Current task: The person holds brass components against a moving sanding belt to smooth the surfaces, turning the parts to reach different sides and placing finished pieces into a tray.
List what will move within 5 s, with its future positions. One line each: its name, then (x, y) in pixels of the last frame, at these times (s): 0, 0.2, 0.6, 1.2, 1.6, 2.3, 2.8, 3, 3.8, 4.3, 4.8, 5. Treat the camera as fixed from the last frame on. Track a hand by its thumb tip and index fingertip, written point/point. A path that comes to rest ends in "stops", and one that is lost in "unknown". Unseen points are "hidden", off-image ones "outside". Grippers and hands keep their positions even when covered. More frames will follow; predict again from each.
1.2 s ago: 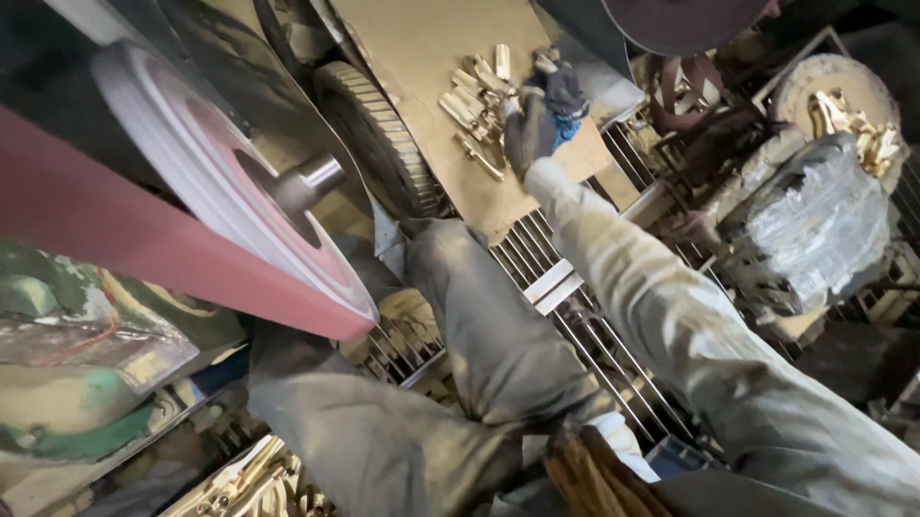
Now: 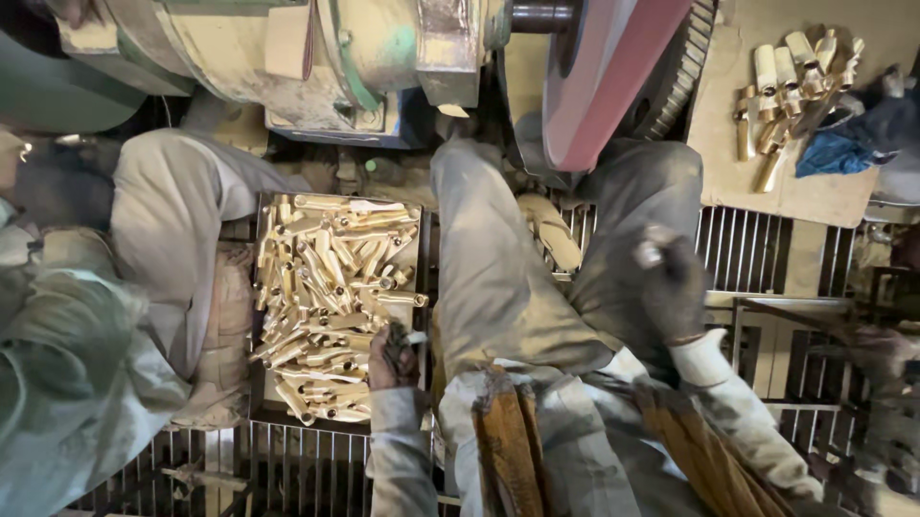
brass tubular component: hidden (404, 289) (544, 304) (575, 286) (579, 231) (572, 202) (564, 197) (569, 196) (563, 209) (557, 210) (575, 261) (582, 230)
left hand: (380, 325)/(395, 327) (423, 332)/(429, 337) (507, 322)/(503, 299) (532, 286)/(532, 260) (541, 233)/(540, 218) (546, 198)/(540, 194) (543, 196)/(540, 196) (536, 206)/(534, 196) (536, 207)/(532, 198) (540, 207)/(534, 209) (544, 260)/(547, 244) (540, 231)/(542, 220)
right hand: (651, 246)/(650, 235) (560, 280)/(554, 257) (574, 312)/(559, 289) (595, 312)/(606, 269) (603, 244)/(606, 216) (591, 205)/(587, 189) (595, 208)/(581, 204) (594, 206)/(594, 190) (585, 213)/(590, 197) (593, 221)/(581, 206) (602, 267)/(580, 257) (624, 229)/(605, 215)

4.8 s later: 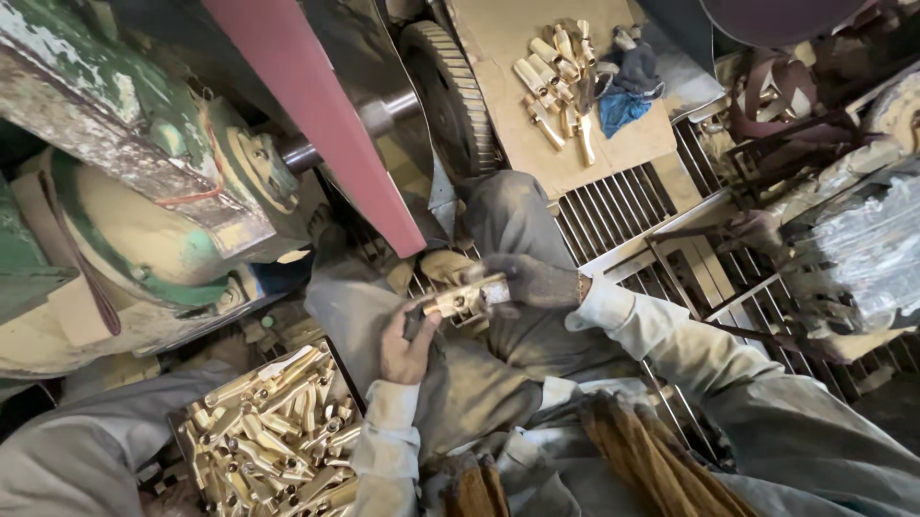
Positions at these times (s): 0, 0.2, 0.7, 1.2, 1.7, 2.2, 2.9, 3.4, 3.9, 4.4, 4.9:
brass tubular component: (463, 299) (454, 268) (432, 241) (437, 237) (441, 271) (439, 245) (439, 237) (439, 244) (438, 291) (414, 251) (419, 249)
left hand: (437, 316)/(433, 299) (423, 290)/(421, 279) (417, 257)/(414, 254) (419, 254)/(414, 249) (422, 291)/(421, 279) (416, 267)/(413, 258) (416, 251)/(418, 253) (427, 241)/(437, 242) (407, 310)/(407, 294) (386, 264)/(387, 262) (395, 250)/(386, 253)
right hand: (486, 289)/(465, 292) (482, 248)/(462, 245) (450, 225)/(445, 226) (455, 227)/(448, 223) (479, 264)/(464, 252) (464, 224)/(452, 221) (457, 217)/(454, 213) (464, 230)/(455, 212) (482, 281)/(469, 258) (444, 231)/(441, 232) (440, 228)/(433, 227)

